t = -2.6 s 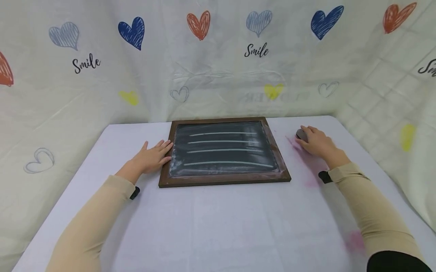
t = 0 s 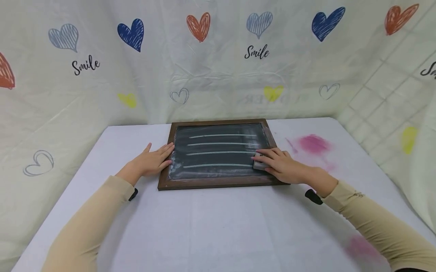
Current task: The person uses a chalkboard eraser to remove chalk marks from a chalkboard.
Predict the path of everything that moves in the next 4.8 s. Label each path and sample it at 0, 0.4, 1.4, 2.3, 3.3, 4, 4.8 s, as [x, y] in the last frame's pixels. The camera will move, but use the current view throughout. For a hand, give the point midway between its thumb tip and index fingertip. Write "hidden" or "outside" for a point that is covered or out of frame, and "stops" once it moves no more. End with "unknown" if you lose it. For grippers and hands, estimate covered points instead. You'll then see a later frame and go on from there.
gray chalkboard eraser: [260, 161] [256, 161] [212, 162] [192, 163] [242, 160] [190, 163] [233, 155]
right hand: [265, 163] [260, 164] [214, 164] [195, 166] [244, 162] [193, 167] [236, 158]

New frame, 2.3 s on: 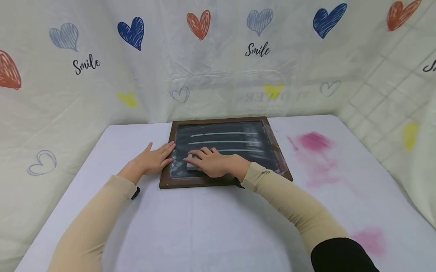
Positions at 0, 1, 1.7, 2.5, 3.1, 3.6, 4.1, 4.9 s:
gray chalkboard eraser: [193, 162] [243, 159] [191, 162] [234, 153] [255, 151] [248, 148] [225, 146] [186, 150]
right hand: [196, 164] [245, 161] [194, 165] [237, 157] [259, 153] [251, 150] [228, 149] [188, 152]

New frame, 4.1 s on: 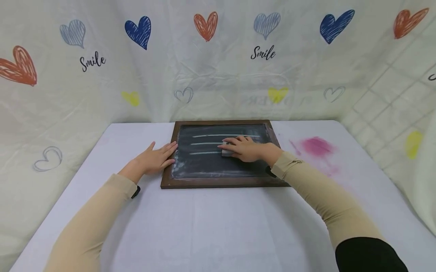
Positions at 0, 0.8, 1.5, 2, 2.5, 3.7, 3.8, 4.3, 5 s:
gray chalkboard eraser: [228, 148] [189, 151] [229, 147] [253, 146] [221, 146] [223, 149] [232, 149] [252, 149] [217, 147]
right hand: [231, 151] [191, 153] [231, 149] [255, 149] [223, 148] [225, 151] [234, 151] [254, 151] [220, 149]

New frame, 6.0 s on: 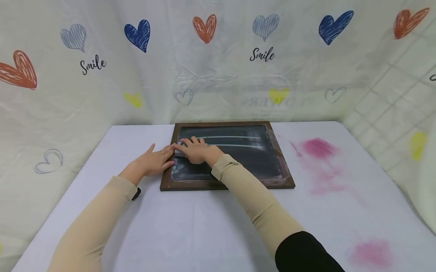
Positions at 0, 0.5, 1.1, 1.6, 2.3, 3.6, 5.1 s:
gray chalkboard eraser: [181, 149] [212, 140] [251, 140] [240, 140] [189, 146] [253, 134] [190, 138]
right hand: [184, 150] [215, 141] [254, 141] [242, 140] [193, 147] [257, 131] [195, 137]

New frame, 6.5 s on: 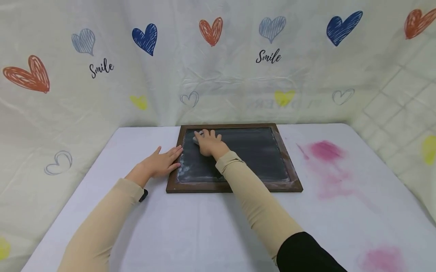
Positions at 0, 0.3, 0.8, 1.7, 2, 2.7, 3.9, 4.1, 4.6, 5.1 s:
gray chalkboard eraser: [200, 138] [200, 140] [251, 131] [198, 148] [215, 140] [256, 133] [221, 136] [237, 132] [229, 139] [210, 167]
right hand: [205, 138] [204, 138] [252, 129] [202, 148] [219, 141] [259, 131] [225, 136] [239, 132] [233, 139] [214, 169]

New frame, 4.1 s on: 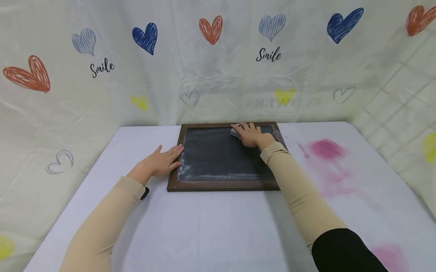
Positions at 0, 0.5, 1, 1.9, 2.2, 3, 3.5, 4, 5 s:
gray chalkboard eraser: [238, 131] [230, 138] [210, 166] [252, 134] [242, 144] [236, 150] [255, 132] [207, 150] [257, 132]
right hand: [240, 131] [233, 138] [215, 168] [256, 135] [245, 146] [240, 152] [258, 131] [212, 149] [261, 131]

